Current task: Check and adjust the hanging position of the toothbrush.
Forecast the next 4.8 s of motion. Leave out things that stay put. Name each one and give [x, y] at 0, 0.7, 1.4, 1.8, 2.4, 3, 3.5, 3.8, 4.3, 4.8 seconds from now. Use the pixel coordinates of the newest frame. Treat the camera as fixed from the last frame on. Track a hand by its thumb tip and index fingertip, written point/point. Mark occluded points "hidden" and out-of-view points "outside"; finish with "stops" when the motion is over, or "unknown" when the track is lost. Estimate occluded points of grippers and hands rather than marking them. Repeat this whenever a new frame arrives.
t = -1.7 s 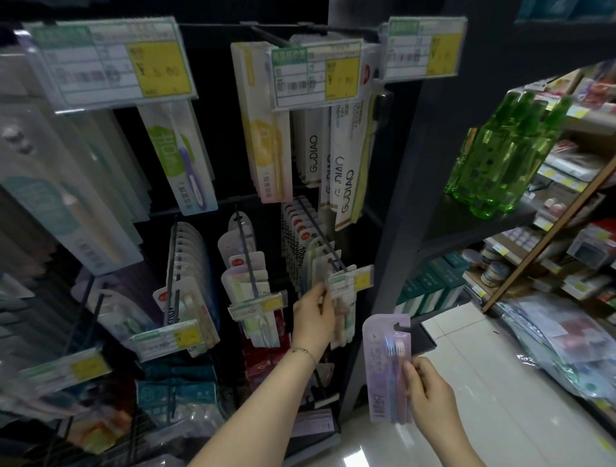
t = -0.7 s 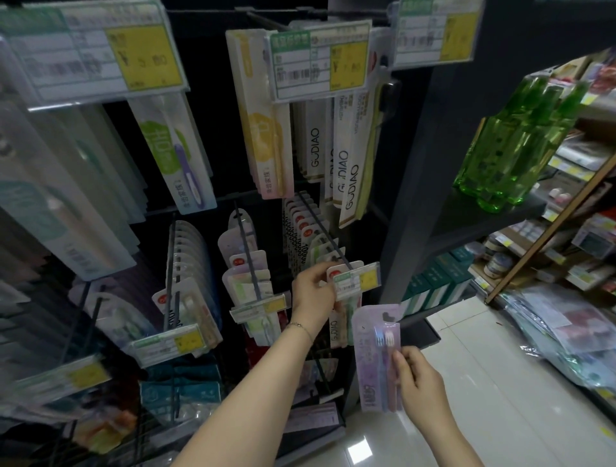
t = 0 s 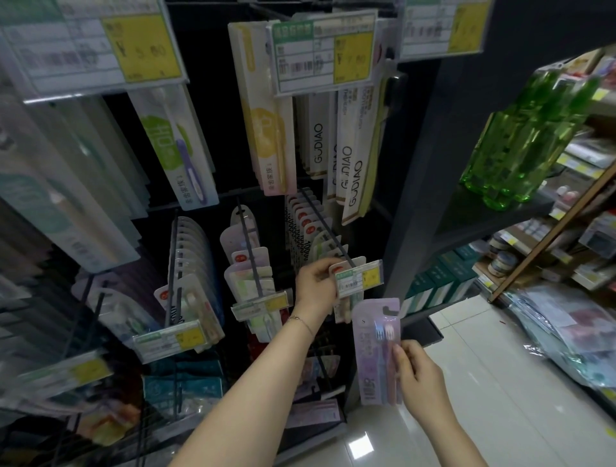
purple twin toothbrush pack: [377, 351] [372, 352] [294, 382] [254, 397] [245, 401] [239, 405] [223, 418] [203, 428] [142, 440] [83, 414]
white GuDiao twin toothbrush pack: [347, 294] [339, 280] [336, 289] stops
blue rounded twin toothbrush pack: [127, 314] [127, 314] [127, 314] [127, 314] [127, 319] [121, 325] [123, 359] [106, 397] [73, 452] outside
left hand: [344, 271]/[349, 263] [332, 266]/[321, 263] [259, 359]/[262, 363] [146, 354]/[151, 355] [116, 310]/[117, 299] [115, 315]/[118, 317] [113, 327]/[114, 337] [92, 366]/[104, 355] [55, 411]/[69, 415] outside/[6, 459]
right hand: [395, 348]/[390, 356] [391, 348]/[387, 356] [325, 362]/[321, 376] [296, 370]/[291, 386] [296, 374]/[288, 388] [290, 378]/[284, 390] [276, 389]/[269, 401] [258, 392]/[253, 406] [202, 391]/[203, 408] [142, 362]/[150, 366]

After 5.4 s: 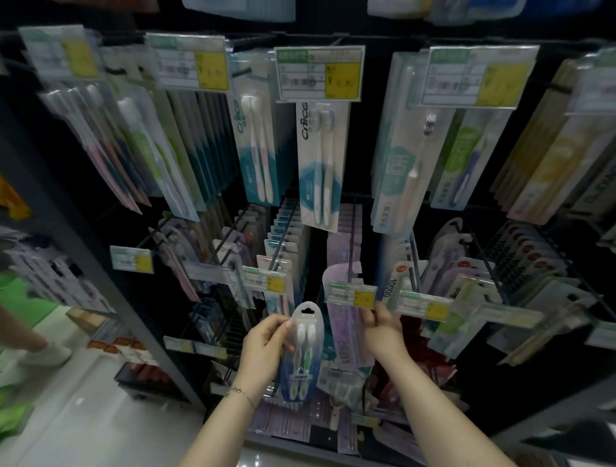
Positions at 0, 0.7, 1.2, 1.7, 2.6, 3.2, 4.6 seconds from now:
purple twin toothbrush pack: [348, 323] [342, 270] stops
blue rounded twin toothbrush pack: [302, 353] [308, 354] [321, 349] [329, 347] [358, 356] [405, 351] [397, 341]
white GuDiao 10000 toothbrush pack: [401, 285] [401, 285] [399, 292] [405, 307] [415, 363] [465, 385] [424, 367]
left hand: [288, 321]/[295, 329] [294, 324]/[302, 331] [308, 321]/[316, 327] [313, 318]/[322, 327] [340, 317]/[349, 319] [385, 310]/[392, 322] [392, 309]/[396, 310]
right hand: [366, 308]/[361, 312] [374, 306]/[370, 317] [392, 316]/[397, 324] [394, 316]/[404, 311] [408, 354]/[413, 338] [452, 372]/[460, 367] [411, 356]/[413, 347]

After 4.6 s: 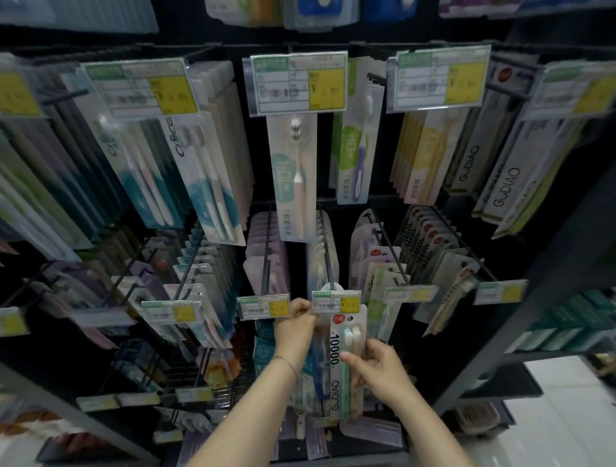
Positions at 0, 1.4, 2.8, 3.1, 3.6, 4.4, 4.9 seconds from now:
blue rounded twin toothbrush pack: [322, 342] [321, 282] [336, 284] stops
white GuDiao 10000 toothbrush pack: [347, 362] [450, 361] [470, 343] [473, 344] [473, 334] [473, 331] [484, 336]
left hand: [318, 310]/[320, 311] [317, 317]/[319, 312] [381, 300]/[381, 296] [369, 303]/[377, 299] [367, 302]/[372, 301] stops
right hand: [340, 353]/[343, 343] [441, 333]/[456, 328] [470, 311]/[480, 303] [473, 313]/[485, 304] [468, 304]/[488, 290] [477, 304]/[478, 286] [477, 306]/[481, 281]

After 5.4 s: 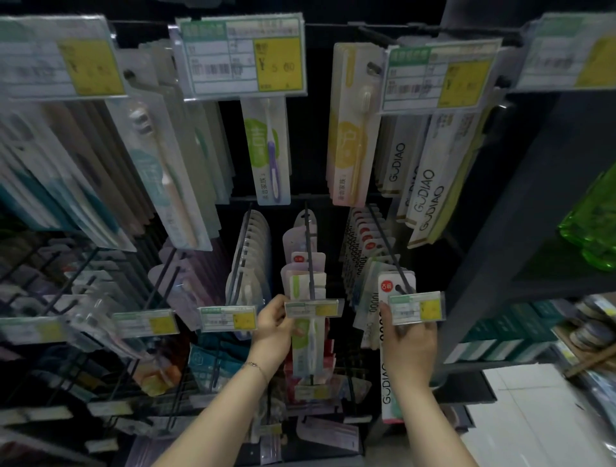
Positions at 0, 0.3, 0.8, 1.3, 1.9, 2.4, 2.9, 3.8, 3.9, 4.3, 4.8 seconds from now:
white GuDiao 10000 toothbrush pack: [397, 345] [393, 319] [396, 309] stops
green and white single toothbrush pack: [308, 328] [305, 330] [304, 336] [311, 339] [318, 338] [327, 335] [293, 341] [225, 374] [214, 377] [150, 390] [66, 408]
white and teal Cnice toothbrush pack: [300, 272] [300, 272] [308, 300] [317, 329] [323, 327] [337, 323] [323, 325] [279, 367] [270, 369] [219, 372] [158, 384]
left hand: [291, 315]/[299, 315] [292, 312]/[298, 315] [290, 312]/[297, 312] [294, 313]/[299, 314] [298, 316]/[307, 313] [297, 312]/[303, 311] [273, 310]/[272, 319] [209, 346]/[211, 355] [196, 351]/[198, 362] [138, 361]/[138, 378] [66, 375]/[62, 390]
right hand: [383, 309]/[403, 291] [374, 303]/[394, 290] [360, 331]/[358, 335] [321, 303]/[320, 298] [322, 303]/[322, 298] [315, 303]/[312, 293] [321, 312]/[313, 313] [277, 337]/[279, 345] [269, 341]/[270, 349] [222, 346]/[226, 353] [167, 368]/[165, 365]

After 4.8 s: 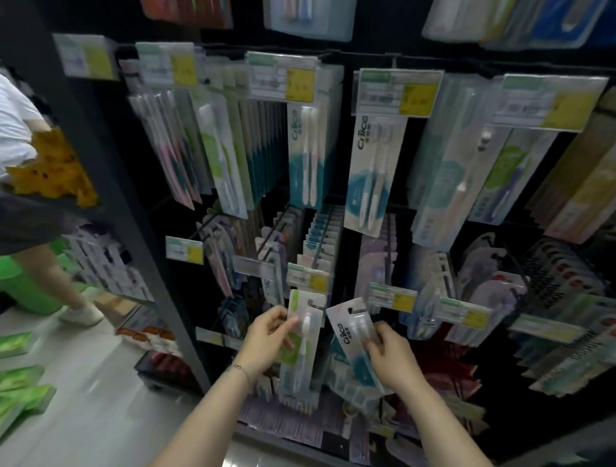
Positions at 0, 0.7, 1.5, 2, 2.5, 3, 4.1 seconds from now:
green and white single toothbrush pack: [301, 343] [255, 292] [379, 247] [496, 239] [558, 188] [553, 187] [530, 161]
white and teal Cnice toothbrush pack: [361, 349] [325, 311] [444, 278] [574, 282] outside outside [588, 278]
left hand: [296, 317]/[290, 328] [248, 256]/[248, 269] [383, 194]/[374, 213] [498, 195]/[488, 208] [558, 136]/[555, 145] [551, 133]/[557, 138] [532, 167]/[518, 140]
right hand: [366, 338]/[364, 335] [333, 292]/[333, 303] [460, 253]/[455, 255] [590, 250]/[586, 249] outside outside [600, 244]/[599, 243]

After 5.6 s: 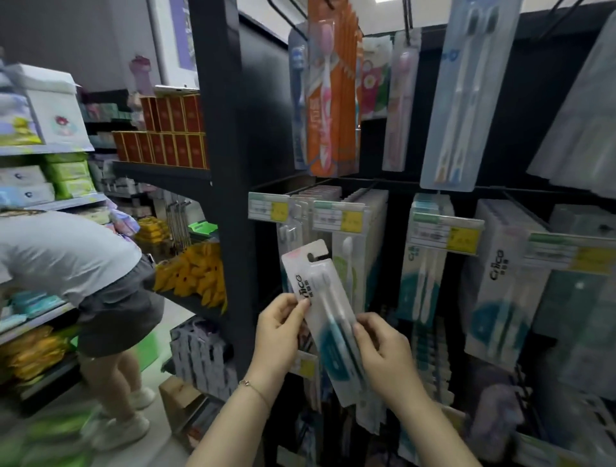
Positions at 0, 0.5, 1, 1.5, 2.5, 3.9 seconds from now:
white and teal Cnice toothbrush pack: [327, 323] [300, 292] [303, 294] [297, 274] [282, 265] [301, 269]
left hand: [306, 300]/[312, 307] [299, 265]/[278, 261] [313, 263]/[285, 260] [309, 246]/[278, 239] [291, 264]/[270, 242] [311, 301]/[310, 310]
right hand: [354, 322]/[346, 326] [318, 281]/[310, 286] [315, 285]/[305, 289] [309, 263]/[303, 273] [296, 256]/[298, 253] [311, 251]/[313, 256]

